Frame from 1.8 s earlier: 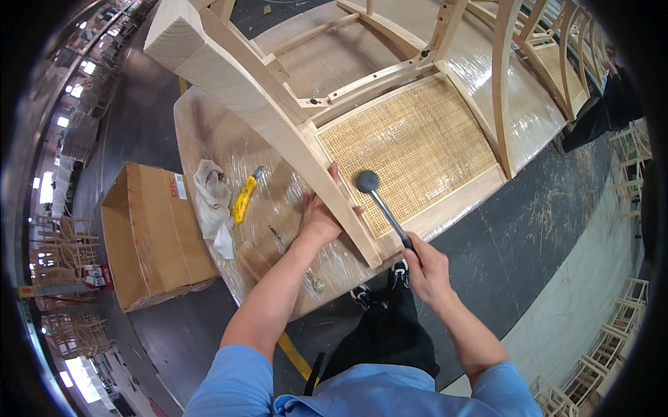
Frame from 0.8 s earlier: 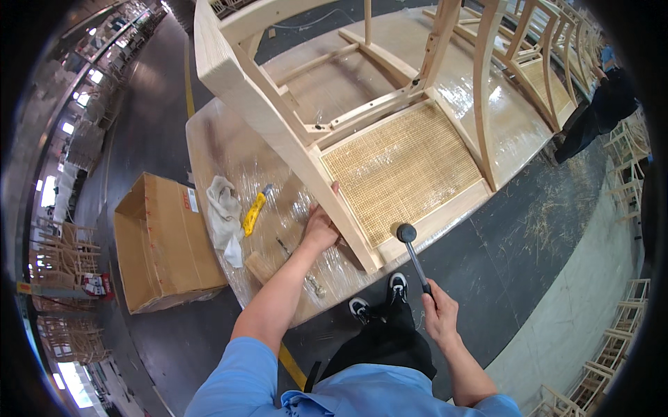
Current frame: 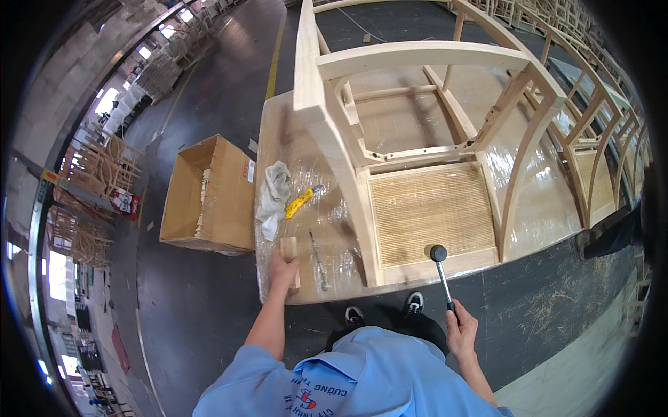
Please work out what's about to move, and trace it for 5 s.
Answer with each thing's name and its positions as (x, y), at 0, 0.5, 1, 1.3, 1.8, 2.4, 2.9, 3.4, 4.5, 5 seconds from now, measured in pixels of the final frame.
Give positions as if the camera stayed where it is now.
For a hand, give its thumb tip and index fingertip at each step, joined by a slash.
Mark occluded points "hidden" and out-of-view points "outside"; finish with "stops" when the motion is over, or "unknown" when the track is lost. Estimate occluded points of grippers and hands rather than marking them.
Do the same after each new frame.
soft-faced mallet with black handle: (445, 284) (469, 256) (433, 270) (426, 267) (413, 284) (414, 294) (439, 266) (414, 251) (410, 269) (415, 242)
small wooden block: (290, 261) (368, 238) (380, 242) (379, 251) (379, 255) (379, 263) (371, 243) (372, 230) (382, 235) (379, 215)
left hand: (303, 257)/(285, 245) (377, 249)/(369, 225) (384, 257)/(376, 231) (383, 259)/(376, 233) (386, 265)/(378, 239) (377, 278)/(379, 253) (375, 252)/(368, 227) (376, 242)/(370, 215) (380, 245)/(385, 222) (377, 224)/(378, 203)
right hand: (449, 311)/(451, 300) (478, 283)/(477, 271) (442, 291)/(442, 272) (438, 299)/(438, 278) (432, 309)/(431, 292) (438, 319)/(437, 300) (456, 294)/(454, 278) (436, 276)/(433, 260) (421, 298)/(426, 279) (418, 271)/(424, 251)

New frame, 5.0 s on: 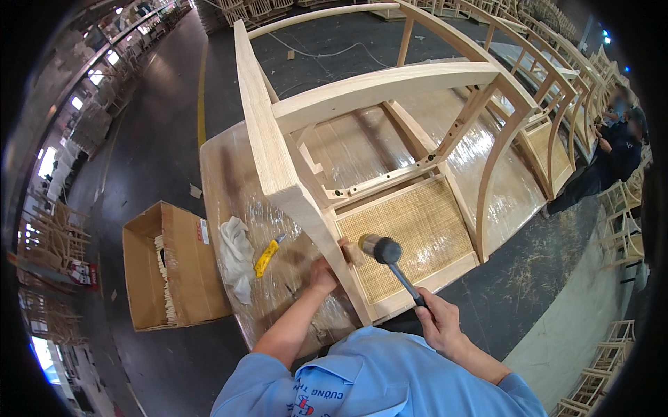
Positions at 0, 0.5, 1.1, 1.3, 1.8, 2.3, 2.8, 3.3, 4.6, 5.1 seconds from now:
soft-faced mallet with black handle: (404, 280) (382, 256) (397, 231) (398, 220) (379, 229) (381, 265) (396, 287) (388, 291) (405, 315) (443, 339)
small wooden block: (351, 253) (343, 236) (329, 216) (335, 216) (331, 220) (340, 245) (347, 257) (348, 264) (367, 301) (374, 310)
left hand: (351, 263)/(345, 240) (353, 245)/(340, 229) (337, 229)/(321, 213) (343, 230)/(332, 210) (342, 230)/(327, 210) (346, 256)/(340, 238) (351, 269)/(347, 256) (344, 272)/(345, 257) (373, 305)/(360, 284) (382, 312)/(366, 290)
right hand: (415, 307)/(416, 287) (405, 283)/(406, 262) (412, 266)/(411, 245) (412, 257)/(411, 237) (397, 264)/(396, 242) (405, 292)/(405, 271) (410, 310)/(410, 289) (411, 315)/(410, 298) (431, 336)/(427, 320) (446, 349)/(445, 334)

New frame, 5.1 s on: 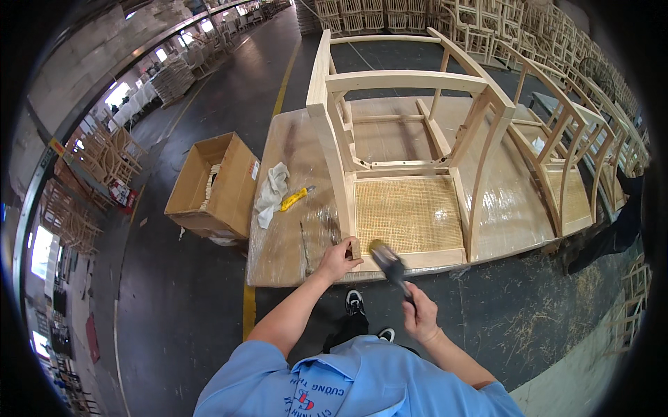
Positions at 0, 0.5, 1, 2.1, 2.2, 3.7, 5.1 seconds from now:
soft-faced mallet with black handle: (403, 286) (380, 275) (319, 240) (316, 235) stops
small wooden block: (355, 249) (351, 252) (285, 248) (285, 241) stops
yellow utility knife: (295, 197) (295, 197) (295, 197) (300, 220) (305, 223) (366, 185) (368, 183)
left hand: (362, 262)/(356, 239) (360, 265)/(352, 244) (294, 240)/(278, 233) (295, 229)/(303, 222) (298, 232)/(307, 224) (358, 189)/(337, 190) (360, 186)/(339, 189)
right hand: (403, 300)/(406, 282) (397, 301)/(396, 286) (329, 263)/(332, 248) (328, 250)/(328, 245) (325, 244)/(325, 239) (379, 189)/(364, 179) (379, 185)/(365, 181)

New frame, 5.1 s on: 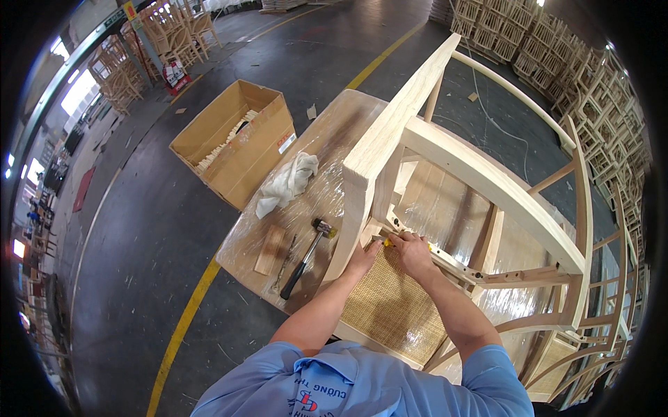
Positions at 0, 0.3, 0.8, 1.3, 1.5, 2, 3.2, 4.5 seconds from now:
yellow utility knife: (392, 242) (392, 242) (411, 251) (422, 315) (421, 320) (405, 251) (392, 239) (418, 254)
left hand: (383, 241)/(361, 225) (382, 240)/(361, 224) (380, 238)/(363, 227) (371, 231)/(362, 227) (366, 227)/(360, 223) (380, 233)/(368, 227) (382, 236)/(367, 226) (373, 234)/(364, 232)
right hand: (402, 252)/(392, 236) (401, 252)/(390, 235) (414, 260)/(412, 244) (419, 322)/(423, 308) (417, 324)/(422, 311) (410, 258)/(408, 244) (399, 243)/(394, 232) (420, 260)/(421, 247)

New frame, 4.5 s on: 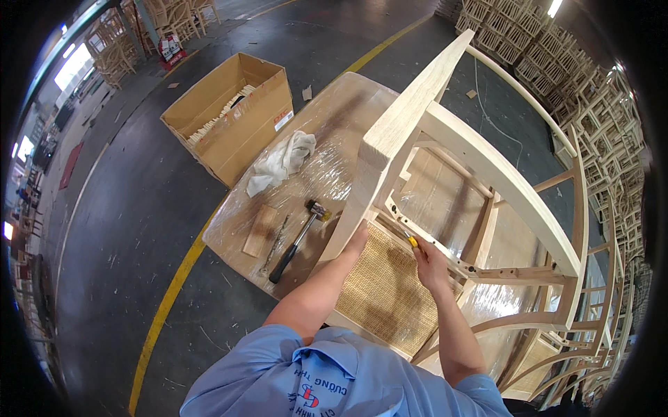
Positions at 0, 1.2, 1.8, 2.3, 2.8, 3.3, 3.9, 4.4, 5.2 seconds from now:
yellow utility knife: (413, 243) (365, 242) (350, 233) (349, 231) (349, 231) (350, 231) (356, 248) (375, 284) (289, 244)
left hand: (367, 219)/(358, 217) (336, 234)/(339, 227) (318, 251)/(324, 248) (325, 246)/(330, 242) (331, 248)/(333, 244) (324, 242)/(327, 243) (337, 226)/(333, 226) (360, 221)/(352, 214) (287, 262)/(297, 245)
right hand: (415, 249)/(416, 236) (366, 236)/(373, 234) (345, 236)/(340, 244) (347, 232)/(343, 240) (346, 233)/(342, 243) (347, 231)/(343, 242) (358, 249)/(352, 256) (387, 289)/(379, 292) (300, 252)/(305, 246)

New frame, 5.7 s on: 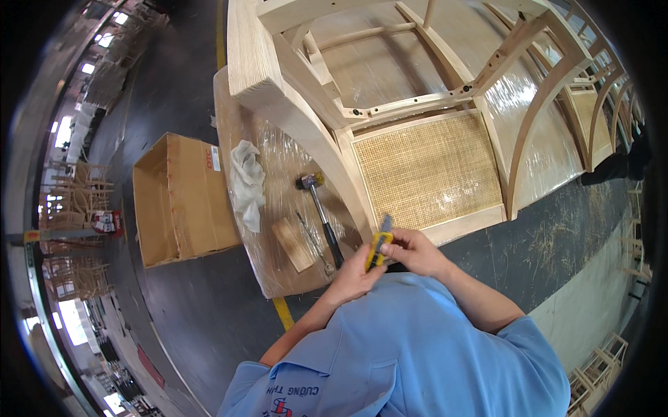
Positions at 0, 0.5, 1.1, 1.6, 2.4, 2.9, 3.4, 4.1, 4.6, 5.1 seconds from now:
soft-faced mallet with black handle: (324, 220) (324, 220) (324, 220) (324, 220) (320, 229) (411, 265) (417, 265) (411, 262) (406, 260) (405, 277)
yellow utility knife: (378, 248) (498, 260) (474, 273) (329, 248) (300, 218) stops
left hand: (382, 266)/(378, 250) (418, 279)/(403, 258) (412, 268)/(408, 261) (331, 304)/(334, 302) (310, 299)/(312, 291) (391, 269)/(370, 242) (389, 275)/(368, 246) (388, 277)/(370, 246) (383, 277)/(370, 247) (390, 281)/(383, 259)
right hand: (382, 247)/(376, 246) (495, 243)/(492, 249) (465, 262)/(467, 262) (318, 236)/(328, 232) (337, 246)/(344, 238) (417, 271)/(413, 268) (418, 272)/(416, 263) (415, 268)/(414, 251) (415, 266)/(412, 247) (408, 281)/(404, 266)

